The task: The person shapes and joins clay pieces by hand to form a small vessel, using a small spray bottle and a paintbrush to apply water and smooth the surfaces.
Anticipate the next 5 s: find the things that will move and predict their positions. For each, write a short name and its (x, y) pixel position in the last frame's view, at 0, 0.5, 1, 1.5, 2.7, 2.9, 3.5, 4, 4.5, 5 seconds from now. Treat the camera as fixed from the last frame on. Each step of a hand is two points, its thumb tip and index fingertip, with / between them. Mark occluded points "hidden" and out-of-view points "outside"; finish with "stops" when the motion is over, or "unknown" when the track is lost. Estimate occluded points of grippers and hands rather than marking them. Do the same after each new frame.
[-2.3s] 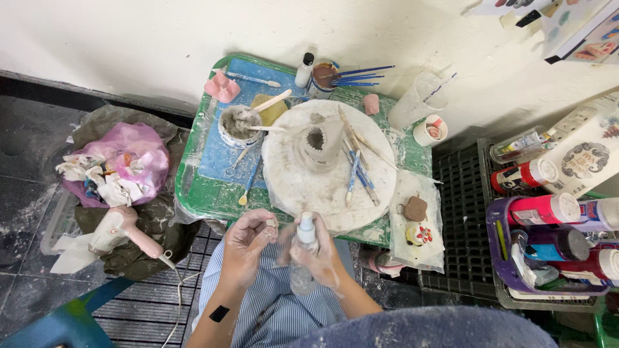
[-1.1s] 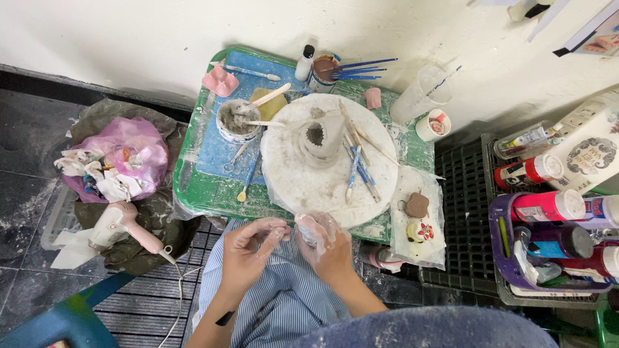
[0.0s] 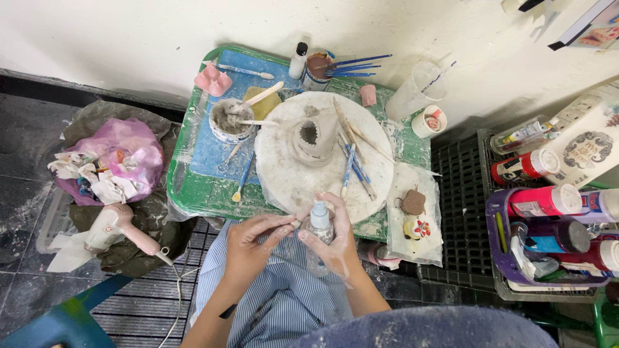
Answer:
small clear spray bottle: (319, 235) (322, 250) (323, 250) (321, 252) (322, 244) (330, 237) (400, 101) (394, 97) stops
small piece of grey clay: (295, 223) (302, 233) (308, 234) (310, 234) (310, 218) (316, 217) (307, 182) (307, 172) (317, 169) (316, 162)
left hand: (289, 230)/(290, 217) (299, 244)/(300, 230) (304, 245)/(301, 236) (308, 244)/(308, 228) (305, 226)/(304, 210) (311, 223)/(312, 209) (306, 187)/(305, 178) (306, 181)/(304, 167) (310, 184)/(303, 168) (312, 185)/(307, 165)
right hand: (301, 233)/(320, 196) (310, 236)/(301, 204) (313, 231)/(295, 211) (316, 231)/(296, 214) (314, 224)/(305, 209) (319, 219)/(315, 203) (384, 93)/(411, 80) (354, 152)/(365, 137) (330, 172)/(330, 164) (325, 167)/(327, 160)

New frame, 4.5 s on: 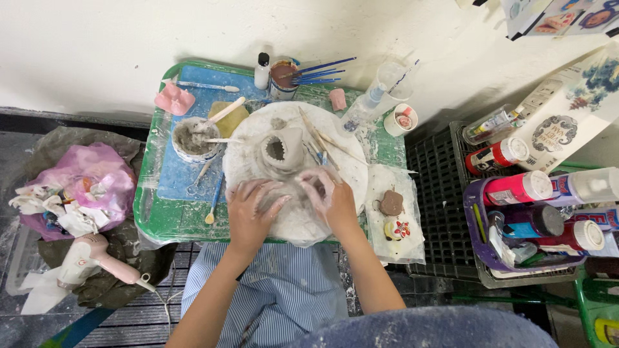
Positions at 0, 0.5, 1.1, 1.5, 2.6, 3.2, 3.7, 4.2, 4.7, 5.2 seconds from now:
left hand: (285, 202)/(277, 186) (288, 202)/(280, 183) (285, 200)/(279, 185) (283, 200)/(273, 187) (282, 198)/(268, 177) (283, 199)/(269, 180) (283, 199)/(269, 179) (283, 198)/(269, 179) (285, 196)/(265, 176) (288, 185)/(249, 166)
right hand: (305, 187)/(304, 178) (299, 182)/(301, 174) (300, 184)/(296, 174) (299, 182)/(302, 175) (297, 181)/(313, 165) (294, 180)/(309, 166) (293, 181)/(312, 168) (293, 179)/(297, 171) (302, 180)/(309, 170) (298, 184)/(303, 175)

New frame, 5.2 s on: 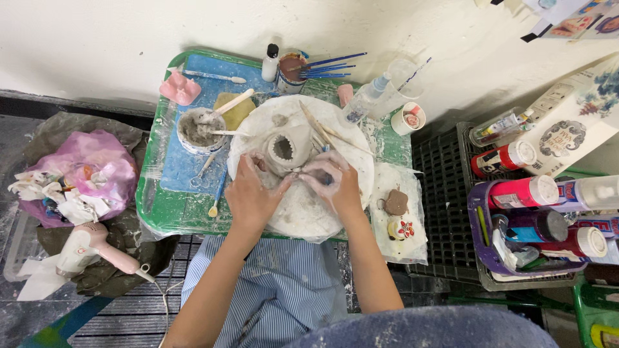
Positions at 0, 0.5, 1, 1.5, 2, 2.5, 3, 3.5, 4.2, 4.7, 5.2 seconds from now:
right hand: (303, 178)/(308, 169) (302, 177)/(308, 167) (301, 176)/(305, 168) (299, 177)/(307, 169) (301, 179)/(306, 170) (301, 176)/(307, 168) (300, 177)/(299, 169) (296, 180)/(304, 167) (303, 177)/(307, 165) (302, 178)/(311, 167) (322, 178)/(334, 159)

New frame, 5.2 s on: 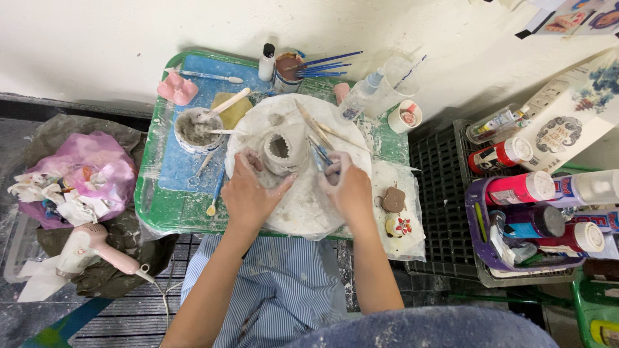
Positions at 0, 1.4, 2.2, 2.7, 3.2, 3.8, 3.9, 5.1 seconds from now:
blue-handled sculpting tool: (322, 164) (328, 162) (326, 168) (333, 168) (336, 167) (352, 176) (333, 180) hidden
right hand: (321, 176)/(332, 158) (329, 159)/(333, 157) (321, 167)/(331, 162) (333, 165)/(340, 162) (336, 164)/(342, 161) (347, 170)/(349, 162) (327, 173)/(331, 166) (297, 174)/(316, 162)

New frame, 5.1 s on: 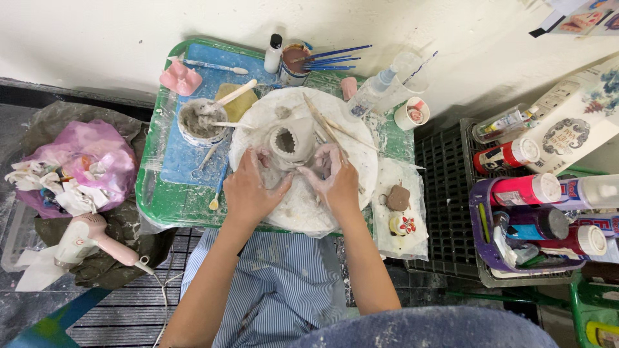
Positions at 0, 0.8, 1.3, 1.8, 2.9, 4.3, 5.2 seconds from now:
grey clay vessel with toothed opening: (289, 144) (289, 144) (289, 144) (289, 144) (289, 144) (287, 152) (288, 156)
left hand: (291, 176)/(261, 154) (291, 175)/(261, 158) (293, 172)/(260, 152) (294, 173)/(259, 154) (291, 170)/(259, 153) (295, 193)/(270, 176) (295, 194)/(273, 175)
right hand: (301, 168)/(320, 157) (301, 172)/(301, 164) (310, 173)/(312, 164) (304, 170)/(307, 162) (302, 170)/(305, 162) (305, 176)/(312, 169) (303, 181)/(305, 173)

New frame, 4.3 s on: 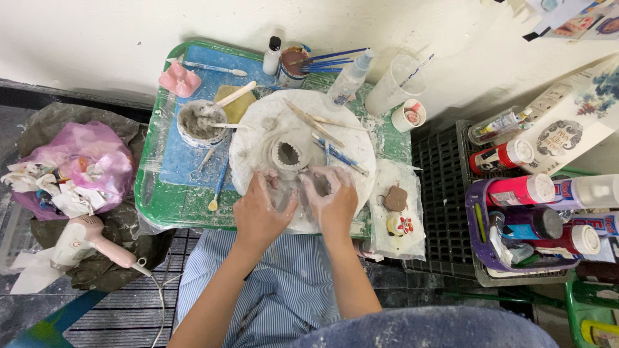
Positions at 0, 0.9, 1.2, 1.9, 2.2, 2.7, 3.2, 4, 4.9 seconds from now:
blue paintbrush: (340, 156) (340, 156) (340, 156) (340, 156) (340, 156) (340, 156) (340, 156) (340, 139) (174, 145)
left hand: (296, 195)/(272, 178) (296, 196)/(274, 178) (296, 195)/(274, 178) (293, 196)/(272, 181) (289, 212)/(268, 195) (222, 198)/(200, 176) (232, 193)/(214, 174) (270, 189)/(255, 159) (216, 158)/(160, 114)
right hand: (306, 179)/(313, 171) (304, 183)/(306, 175) (309, 186)/(314, 175) (322, 177)/(334, 161) (333, 177)/(342, 164) (334, 188)/(339, 179) (384, 149)/(387, 143) (336, 154)/(339, 144) (199, 137)/(204, 134)

